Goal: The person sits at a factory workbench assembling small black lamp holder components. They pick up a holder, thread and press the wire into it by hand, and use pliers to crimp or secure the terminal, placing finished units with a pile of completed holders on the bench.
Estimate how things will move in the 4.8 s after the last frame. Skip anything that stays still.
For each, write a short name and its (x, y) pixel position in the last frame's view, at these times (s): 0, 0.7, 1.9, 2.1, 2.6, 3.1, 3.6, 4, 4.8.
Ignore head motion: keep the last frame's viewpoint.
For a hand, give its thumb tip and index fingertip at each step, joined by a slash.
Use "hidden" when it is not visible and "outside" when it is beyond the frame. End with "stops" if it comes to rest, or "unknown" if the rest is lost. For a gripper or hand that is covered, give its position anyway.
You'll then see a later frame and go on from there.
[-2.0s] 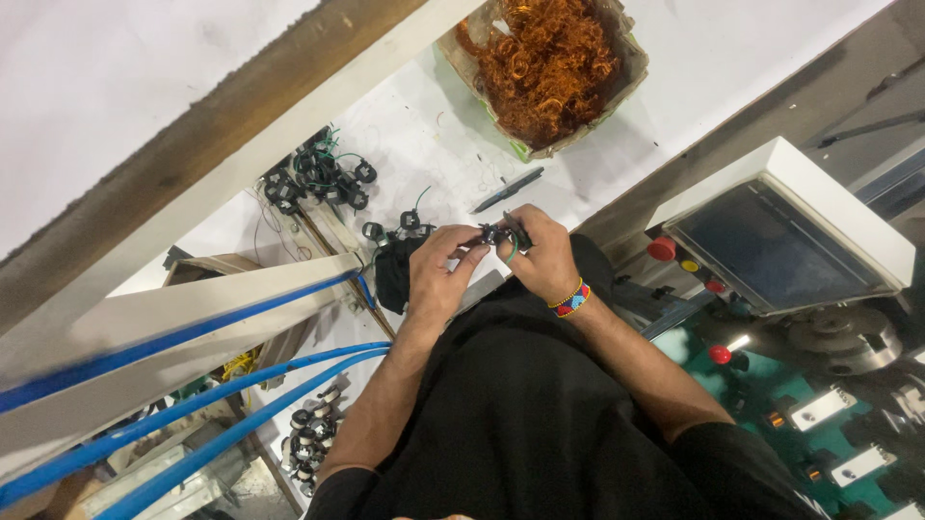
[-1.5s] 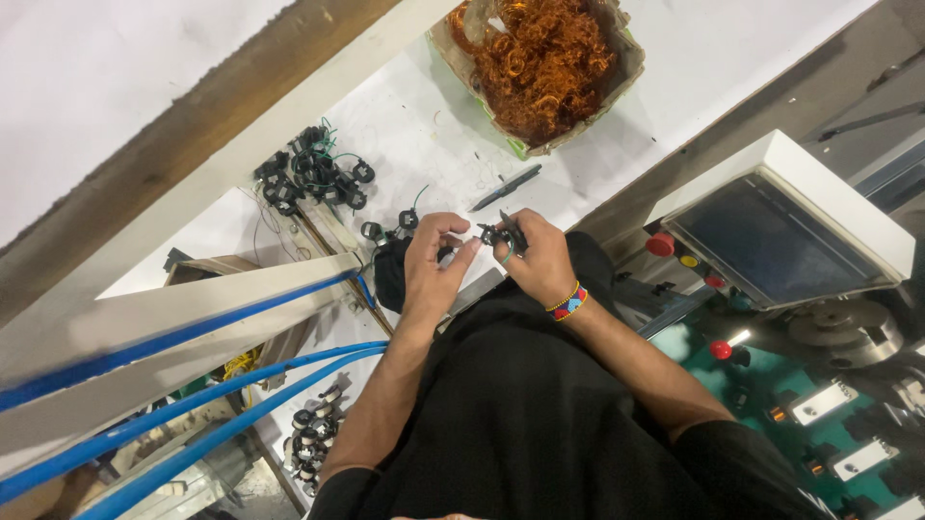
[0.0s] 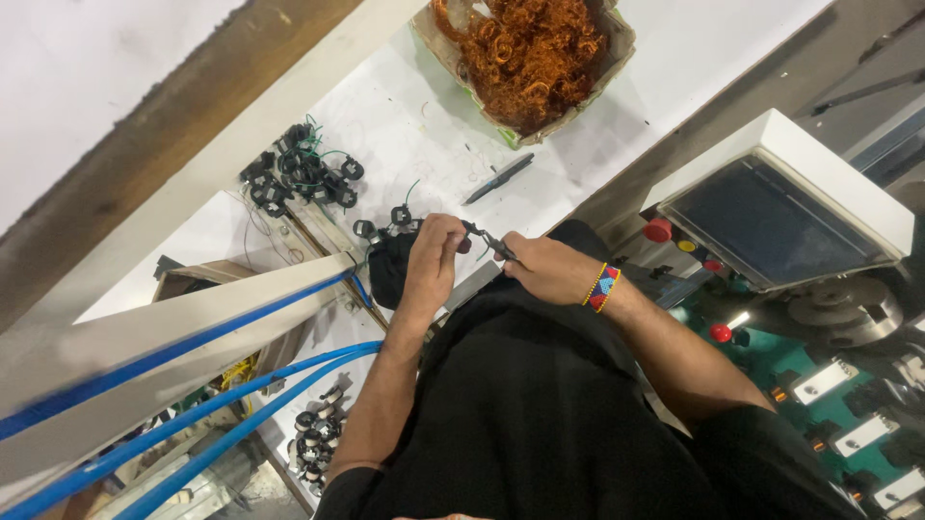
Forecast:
green-handled pliers: (497, 246) (486, 244) (513, 209) (512, 211) (513, 236) (512, 244) (496, 233) (496, 239) (486, 238)
black lamp holder with green wire: (464, 237) (463, 243) (495, 221) (489, 224) (300, 180) hidden hidden hidden hidden
black lamp holder with green wire: (400, 215) (400, 215) (400, 215) (400, 215) (400, 215) (399, 202) (457, 224) (469, 233) (428, 219)
left hand: (460, 234)/(461, 234) (460, 236)/(462, 237) (492, 236)/(490, 199) (487, 234)/(472, 209) (320, 181)/(284, 180) (409, 201)/(399, 182) (475, 238)/(470, 206) (484, 245)/(476, 216) (421, 230)/(424, 197)
right hand: (508, 267)/(508, 256) (485, 259)/(500, 254) (499, 228)/(503, 191) (501, 232)/(510, 199) (501, 249)/(500, 229) (510, 257)/(507, 242) (501, 252)/(493, 224) (500, 258)/(494, 232) (495, 245)/(500, 243)

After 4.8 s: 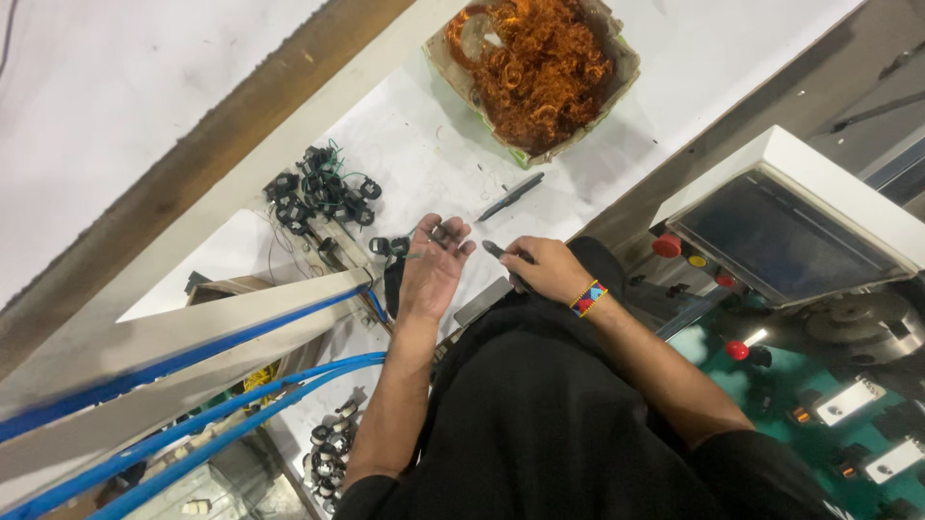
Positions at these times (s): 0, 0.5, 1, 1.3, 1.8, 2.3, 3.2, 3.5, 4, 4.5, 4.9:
green-handled pliers: (499, 256) (530, 253) (510, 252) (498, 245) (496, 246) (521, 236) (506, 248) (499, 254) (497, 221) (496, 207) (496, 207)
black lamp holder with green wire: (441, 235) (449, 242) (465, 244) (471, 246) (469, 251) (462, 248) (473, 254) (467, 251) (446, 236) (429, 239) (441, 228)
left hand: (434, 247)/(437, 215) (465, 243)/(450, 221) (473, 248)/(470, 227) (470, 256)/(481, 229) (470, 261)/(487, 240) (465, 255)/(466, 234) (485, 264)/(477, 235) (472, 265)/(473, 234) (435, 247)/(440, 218) (416, 250)/(426, 218) (432, 236)/(437, 216)
right hand: (507, 262)/(512, 260) (533, 279)/(515, 259) (519, 278)/(498, 240) (532, 270)/(496, 232) (528, 274)/(508, 247) (521, 261)/(518, 233) (506, 277)/(504, 251) (501, 286)/(497, 264) (503, 245)/(501, 223) (527, 201)/(525, 194) (524, 213)/(515, 198)

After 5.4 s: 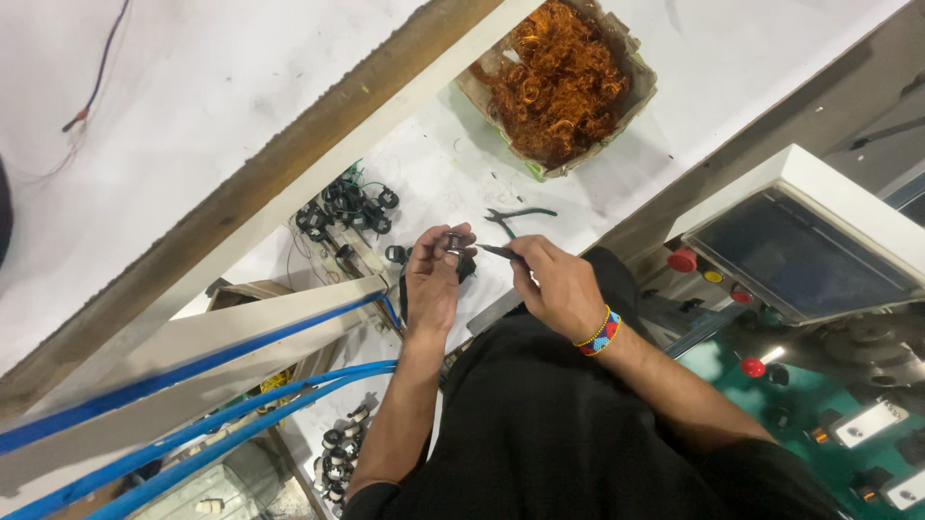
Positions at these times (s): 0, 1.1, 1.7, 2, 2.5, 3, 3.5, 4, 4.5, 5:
green-handled pliers: (510, 218) (510, 218) (510, 218) (510, 218) (510, 218) (510, 218) (510, 218) (518, 219) (542, 215) (507, 248)
black thread snips: (502, 253) (512, 277) (525, 252) (538, 222) (544, 211) (529, 227) (513, 246) (496, 265) stops
black lamp holder with green wire: (455, 243) (477, 261) (479, 244) (487, 231) (495, 238) (492, 232) (454, 239) (458, 241) (462, 241) (470, 246)
left hand: (453, 253)/(447, 227) (474, 272)/(477, 240) (488, 251)/(482, 223) (489, 244)/(484, 214) (506, 250)/(501, 227) (489, 237)/(491, 222) (461, 249)/(448, 223) (471, 251)/(460, 227) (476, 249)/(466, 221) (480, 257)/(474, 227)
right hand: (516, 264)/(510, 245) (518, 286)/(506, 268) (496, 268)/(507, 238) (511, 234)/(510, 230) (519, 212)/(522, 212) (509, 236)/(511, 231) (508, 235)/(497, 207) (521, 241)/(531, 232) (540, 257)/(546, 251) (529, 259)/(510, 233)

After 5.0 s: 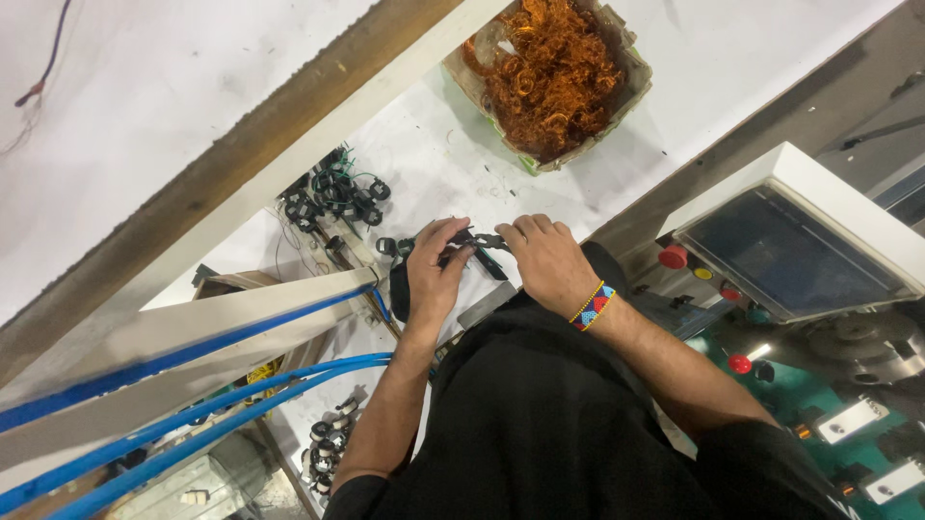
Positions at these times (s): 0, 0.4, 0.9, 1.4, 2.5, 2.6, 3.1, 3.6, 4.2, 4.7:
green-handled pliers: (493, 241) (498, 252) (532, 192) (521, 242) (519, 256) (520, 255) (516, 243) (514, 244) (504, 246) (516, 255)
black lamp holder with green wire: (461, 240) (475, 244) (341, 191) hidden hidden hidden hidden hidden hidden hidden
black lamp holder with green wire: (386, 246) (386, 246) hidden hidden (465, 226) (465, 230) (459, 228) (475, 245) (477, 246) (466, 236)
left hand: (471, 251)/(466, 221) (488, 253)/(485, 228) (357, 194)/(326, 179) (384, 234)/(377, 226) (454, 231)/(456, 209) (456, 236)/(460, 209) (460, 241)/(457, 219) (475, 255)/(483, 240) (476, 255)/(484, 239) (469, 238)/(472, 215)
right hand: (520, 253)/(502, 227) (505, 258)/(514, 248) (544, 208)/(546, 194) (524, 252)/(518, 238) (511, 264)/(501, 232) (512, 262)/(502, 230) (514, 254)/(504, 220) (513, 265)/(500, 239) (510, 263)/(506, 249) (506, 266)/(507, 253)

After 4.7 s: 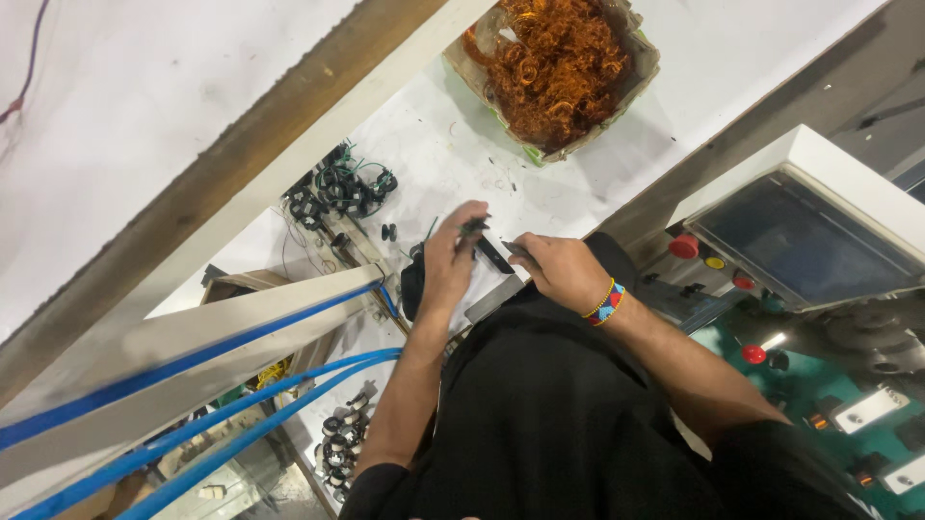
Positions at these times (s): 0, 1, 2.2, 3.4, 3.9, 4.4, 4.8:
green-handled pliers: (520, 253) (532, 237) (532, 247) (505, 244) (508, 248) (513, 260) (548, 212)
black lamp holder with green wire: hidden (446, 238) (446, 237) (476, 242) (481, 245) (484, 256) (470, 242)
left hand: (474, 232)/(477, 209) (408, 235)/(384, 218) (445, 243)/(440, 216) (475, 249)/(485, 227) (476, 254)/(493, 229) (490, 261)/(500, 234) (471, 246)/(482, 220)
right hand: (512, 261)/(513, 248) (529, 239)/(526, 238) (530, 261)/(521, 258) (517, 258)/(511, 237) (531, 256)/(517, 240) (518, 267)/(531, 255) (538, 225)/(542, 221)

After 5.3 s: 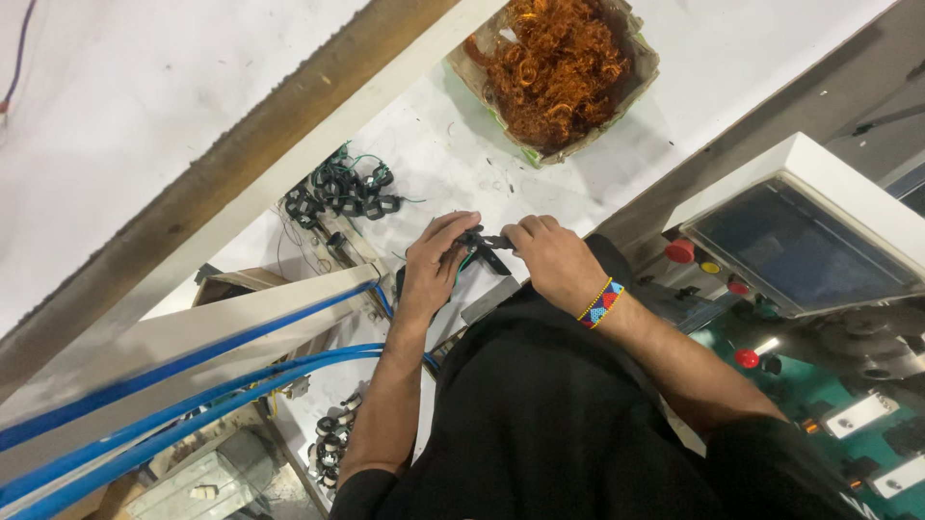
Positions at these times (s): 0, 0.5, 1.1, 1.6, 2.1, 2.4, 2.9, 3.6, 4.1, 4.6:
green-handled pliers: (497, 241) (501, 249) (535, 215) (511, 227) (498, 239) (546, 204) (532, 218) (518, 256) (517, 244) (515, 238)
black lamp holder with green wire: (470, 237) (475, 246) (459, 229) (468, 233) (472, 237) (458, 231) (365, 204) hidden hidden hidden
black lamp holder with green wire: (413, 251) (413, 251) (413, 251) (413, 251) (413, 251) (413, 251) (413, 251) (408, 238) (462, 225) (466, 244)
left hand: (462, 245)/(475, 215) (469, 255)/(483, 227) (466, 238)/(461, 209) (470, 243)/(471, 210) (472, 250)/(479, 217) (460, 240)/(460, 211) (378, 211)/(359, 190) (421, 239)/(405, 227) (469, 227)/(469, 202) (470, 251)/(468, 225)
right hand: (524, 251)/(510, 235) (528, 253)/(517, 246) (536, 225)/(538, 214) (530, 239)/(520, 221) (511, 243)/(516, 239) (533, 217)/(537, 215) (532, 231)/(532, 223) (520, 269)/(514, 261) (518, 257)/(512, 239) (542, 252)/(521, 222)

